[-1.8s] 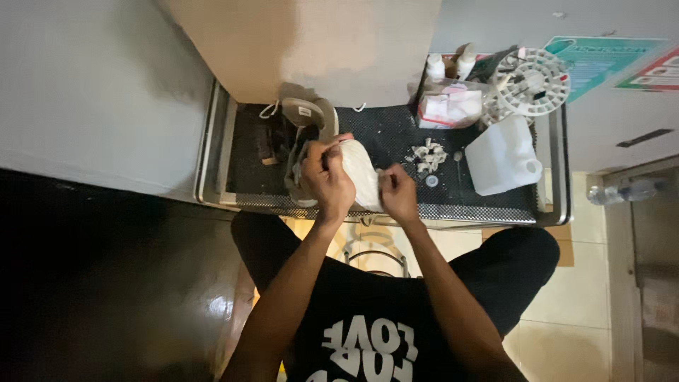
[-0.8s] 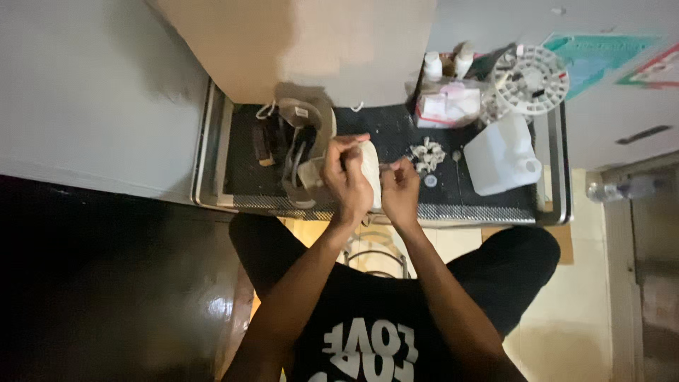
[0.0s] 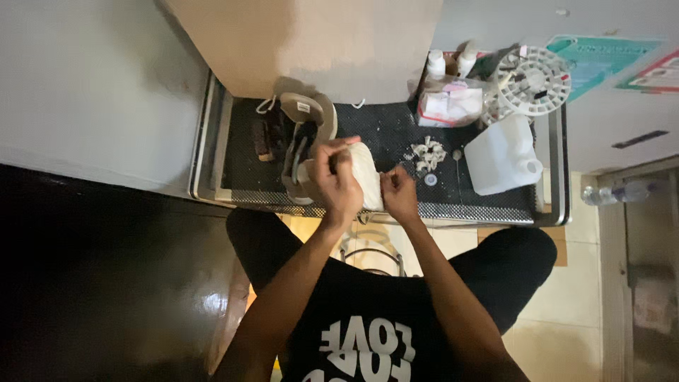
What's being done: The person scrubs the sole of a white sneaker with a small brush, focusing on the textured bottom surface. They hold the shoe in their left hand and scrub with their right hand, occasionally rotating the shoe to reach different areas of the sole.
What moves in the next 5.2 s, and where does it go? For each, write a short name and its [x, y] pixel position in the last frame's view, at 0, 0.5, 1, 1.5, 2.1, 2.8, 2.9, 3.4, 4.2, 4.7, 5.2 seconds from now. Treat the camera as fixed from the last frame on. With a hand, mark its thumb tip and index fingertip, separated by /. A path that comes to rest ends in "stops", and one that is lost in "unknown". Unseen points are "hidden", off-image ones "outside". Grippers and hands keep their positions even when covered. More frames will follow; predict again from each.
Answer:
beige sneaker with white sole: [364, 178] [356, 174] [364, 177] [408, 155] [409, 169] [383, 137] [385, 136] [381, 144] [382, 167] [359, 187] [373, 149]
small whitish scrubber: [382, 176] [372, 166] [388, 175] [421, 153] [480, 111] [394, 143] [387, 145] [379, 170] [376, 168] [374, 167] [391, 150]
left hand: [346, 156]/[351, 154] [334, 153]/[339, 153] [357, 156]/[352, 144] [336, 158]/[335, 132] [389, 210]/[380, 176] [363, 179]/[352, 165] [366, 182]/[357, 168] [357, 182]/[353, 174] [367, 189]/[364, 180] [364, 176]/[355, 170] [374, 139]/[377, 117]
right hand: [383, 174]/[386, 181] [377, 172]/[378, 178] [394, 181]/[388, 183] [505, 125]/[502, 123] [474, 119]/[486, 114] [384, 173]/[386, 164] [393, 157]/[393, 144] [374, 188]/[374, 176] [402, 140]/[402, 139] [378, 171]/[376, 177] [397, 154]/[390, 161]

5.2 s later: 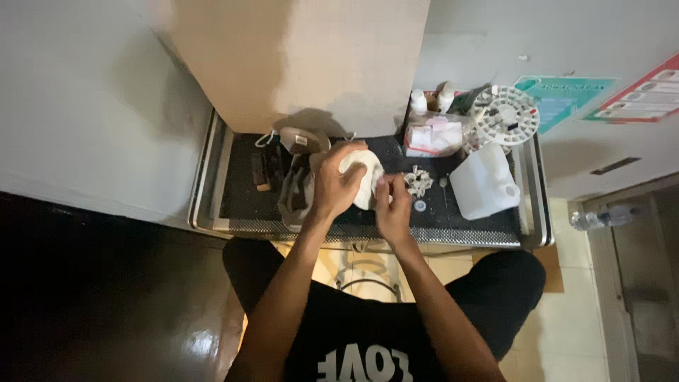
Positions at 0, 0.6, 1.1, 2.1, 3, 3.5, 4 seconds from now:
left hand: [364, 170]/[367, 151] [361, 150]/[365, 160] [358, 153]/[363, 162] [349, 157]/[362, 158] [351, 158]/[374, 158] [336, 156]/[364, 153] [340, 157]/[375, 151]
right hand: [387, 185]/[380, 191] [376, 204]/[377, 196] [381, 215]/[376, 200] [381, 185]/[385, 185] [384, 190]/[386, 194] [377, 191]/[382, 198] [367, 196]/[371, 201]

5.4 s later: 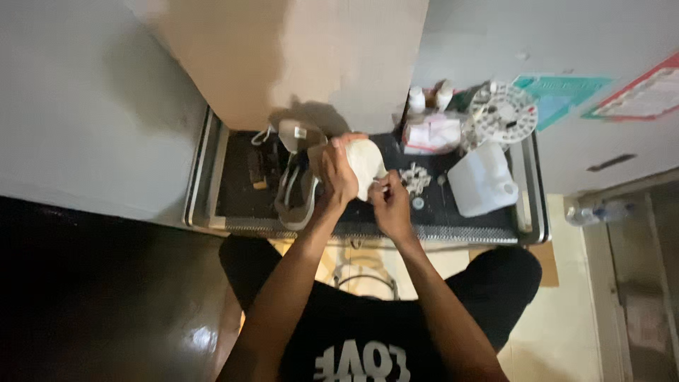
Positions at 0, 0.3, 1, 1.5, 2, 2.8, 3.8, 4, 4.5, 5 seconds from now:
small whitish scrubber: [379, 184] [380, 169] [380, 166] [369, 171] [376, 174] [378, 163] [385, 178] [382, 178] [381, 171] [385, 164]
left hand: [333, 148]/[366, 146] [339, 148]/[371, 142] [337, 152]/[366, 149] [334, 156]/[361, 151] [337, 153]/[363, 150] [342, 143]/[364, 143] [343, 154]/[368, 150] [345, 153]/[371, 151] [344, 145]/[369, 145] [356, 145]/[377, 145]
right hand: [376, 189]/[379, 193] [385, 176]/[386, 179] [382, 169]/[384, 174] [369, 177]/[372, 179] [379, 180]/[378, 179] [378, 172]/[376, 160] [384, 184]/[387, 190] [382, 177]/[384, 183] [377, 178]/[383, 174] [386, 172]/[386, 176]

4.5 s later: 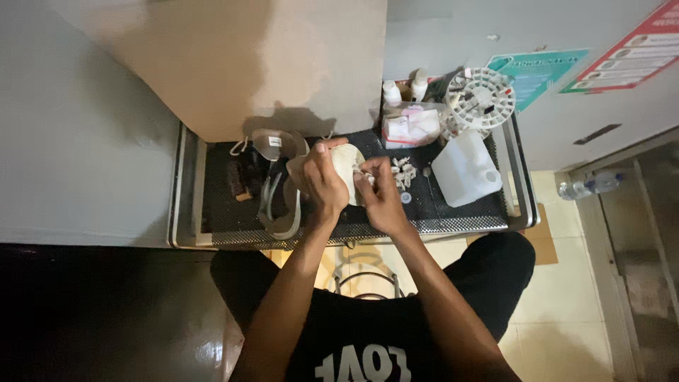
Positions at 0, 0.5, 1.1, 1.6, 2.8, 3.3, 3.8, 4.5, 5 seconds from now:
beige sneaker with white sole: [346, 171] [352, 171] [345, 173] [353, 172] [349, 160] [349, 171] [355, 161] stops
left hand: [319, 152]/[346, 149] [331, 151]/[354, 148] [312, 152]/[340, 148] [329, 152]/[353, 148] [331, 136]/[360, 135] [349, 120]/[369, 128] [356, 120]/[371, 133] stops
right hand: [359, 181]/[365, 176] [367, 174]/[368, 177] [363, 179]/[362, 182] [366, 181]/[368, 179] [355, 174]/[357, 175] [362, 158]/[362, 155] [377, 167]/[376, 166] [371, 157]/[369, 159] [370, 159]/[369, 163]

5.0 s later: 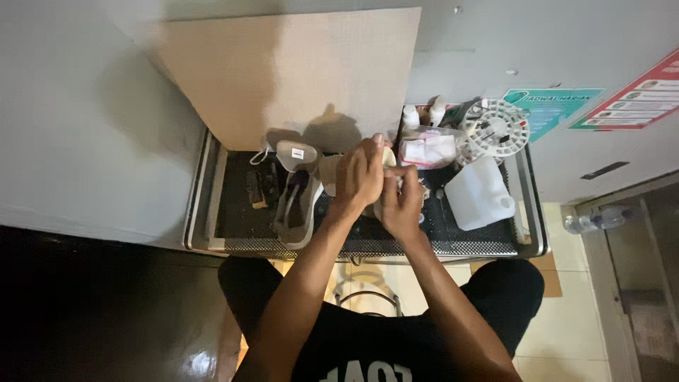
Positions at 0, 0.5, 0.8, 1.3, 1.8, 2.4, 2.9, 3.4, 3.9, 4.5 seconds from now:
beige sneaker with white sole: [380, 175] [373, 184] [363, 186] [360, 179] [354, 176] [379, 185] [379, 177] [383, 189] [378, 179] [374, 185]
left hand: [377, 141]/[389, 152] [366, 154]/[381, 156] [353, 159]/[372, 162] [345, 156]/[379, 163] [366, 150]/[387, 160] [374, 154]/[398, 164] [377, 155]/[398, 159] [382, 155]/[392, 159] [375, 153]/[384, 158] [366, 155]/[381, 160]
right hand: [389, 176]/[388, 180] [392, 182]/[389, 182] [381, 207]/[381, 205] [360, 189]/[363, 189] [372, 169]/[374, 162] [389, 168]/[391, 168] [389, 178]/[393, 177] [404, 184]/[405, 185] [392, 186]/[390, 184] [391, 209]/[385, 213]

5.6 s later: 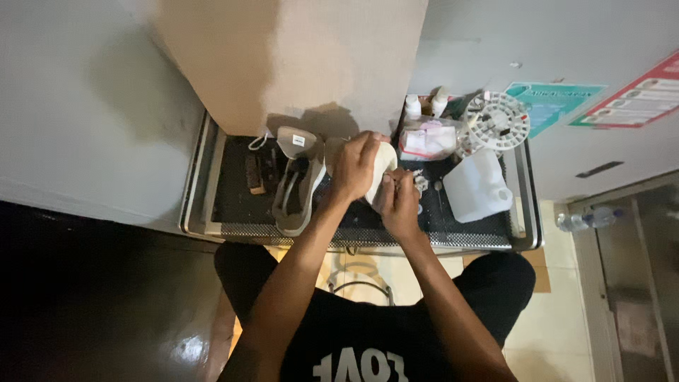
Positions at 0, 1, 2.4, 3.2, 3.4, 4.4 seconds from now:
small whitish scrubber: [388, 174] [394, 169] hidden [418, 147] [386, 162] [385, 171]
left hand: [374, 137]/[389, 145] [392, 144]/[401, 149] [375, 138]/[387, 142] [377, 141]/[386, 145] [374, 139]/[383, 141] [367, 139]/[380, 142]
right hand: [391, 181]/[392, 184] [398, 174]/[397, 177] [394, 167]/[392, 181] [415, 154]/[419, 148] [380, 174]/[384, 159] [388, 182]/[395, 171]

